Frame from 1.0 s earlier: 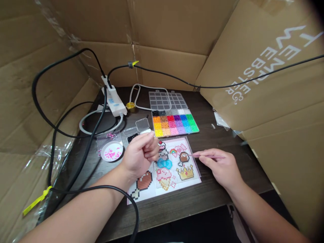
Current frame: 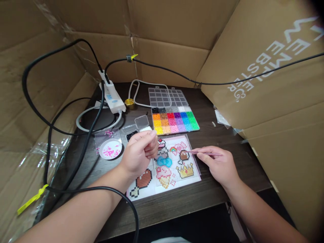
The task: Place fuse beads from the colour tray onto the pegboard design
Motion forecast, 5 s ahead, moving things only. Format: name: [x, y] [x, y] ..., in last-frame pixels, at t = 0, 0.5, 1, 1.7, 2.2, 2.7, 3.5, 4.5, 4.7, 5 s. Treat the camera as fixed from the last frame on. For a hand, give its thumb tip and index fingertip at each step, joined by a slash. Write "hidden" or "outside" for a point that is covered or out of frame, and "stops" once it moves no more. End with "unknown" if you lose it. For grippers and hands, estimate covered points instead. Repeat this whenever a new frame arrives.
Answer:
pink tweezers: [201, 153] [185, 113] [173, 117] [173, 117] [173, 117] [174, 117] [201, 151] stops
right hand: [196, 153]/[195, 152] [181, 114]/[179, 113] [168, 116]/[166, 117] [168, 116]/[167, 117] [167, 116]/[167, 117] [169, 114]/[168, 115] [197, 152]/[196, 152] stops

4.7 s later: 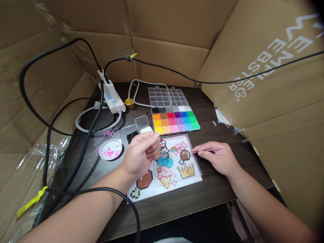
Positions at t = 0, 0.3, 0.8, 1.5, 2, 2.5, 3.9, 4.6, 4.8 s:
pink tweezers: [202, 151] [203, 150] [201, 132] [173, 117] [172, 117] [173, 117] [173, 117] [176, 115] [193, 116]
right hand: [197, 152]/[196, 152] [197, 152]/[197, 151] [197, 132]/[195, 131] [169, 115]/[167, 116] [167, 116]/[166, 116] [168, 115]/[168, 117] [168, 116]/[167, 117] [172, 114]/[170, 114] [186, 117]/[184, 116]

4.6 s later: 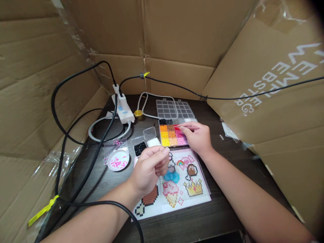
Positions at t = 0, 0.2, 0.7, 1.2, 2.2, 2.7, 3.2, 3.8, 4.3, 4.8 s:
pink tweezers: [185, 128] [202, 130] [213, 163] [212, 163] [221, 170] [240, 195] [239, 194] [239, 194] [239, 194] [232, 178]
right hand: [180, 126]/[179, 127] [195, 131]/[193, 130] [208, 165]/[208, 165] [206, 165]/[204, 164] [220, 172]/[220, 172] [235, 194]/[236, 199] [232, 192]/[232, 196] [232, 191]/[232, 195] [231, 192]/[230, 195] [224, 177]/[225, 179]

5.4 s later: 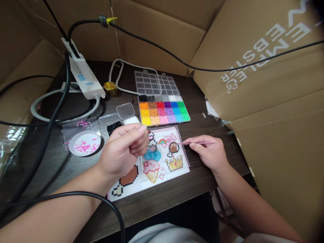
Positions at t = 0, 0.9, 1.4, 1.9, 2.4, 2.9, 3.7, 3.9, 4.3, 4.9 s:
pink tweezers: [194, 142] [195, 144] [195, 143] [195, 143] [195, 143] [198, 139] [161, 104] stops
right hand: [188, 144]/[189, 144] [189, 144]/[188, 144] [189, 143]/[188, 143] [190, 143]/[189, 144] [190, 143]/[189, 144] [192, 141]/[192, 139] [156, 104]/[154, 104] stops

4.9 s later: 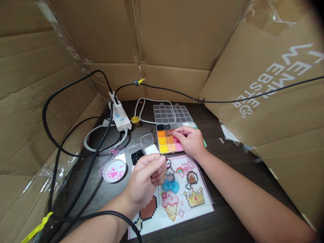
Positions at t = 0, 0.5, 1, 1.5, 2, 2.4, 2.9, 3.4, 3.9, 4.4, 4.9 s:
pink tweezers: [179, 133] [179, 133] [180, 132] [185, 147] [183, 151] [185, 150] [185, 149] [184, 149] [220, 149] [213, 172] [213, 172]
left hand: [165, 157]/[155, 174] [166, 157]/[155, 175] [165, 157]/[155, 174] [158, 150]/[167, 154] [169, 157]/[167, 165] [168, 156]/[170, 163] [169, 156]/[169, 164] [169, 156]/[169, 163] [168, 155]/[166, 162] [169, 154]/[168, 161] [170, 156]/[168, 163]
right hand: [173, 133]/[172, 133] [173, 133]/[172, 133] [174, 132]/[173, 132] [184, 151]/[185, 148] [181, 155]/[182, 151] [183, 152]/[184, 148] [183, 152]/[184, 149] [183, 152]/[183, 149] [214, 152]/[217, 149] [209, 172]/[210, 174] [208, 174]/[208, 175]

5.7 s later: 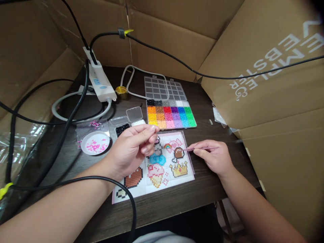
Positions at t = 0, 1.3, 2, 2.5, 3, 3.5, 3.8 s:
pink tweezers: [197, 148] [199, 148] [168, 105] [169, 109] [169, 110] [169, 109] [196, 100]
left hand: [157, 130]/[158, 134] [158, 130]/[159, 135] [148, 123]/[141, 141] stops
right hand: [193, 150]/[192, 150] [194, 149]/[195, 148] [164, 105]/[162, 106] [163, 109]/[162, 109] [162, 108]/[162, 109] [163, 107]/[163, 108] [186, 100]/[186, 101]

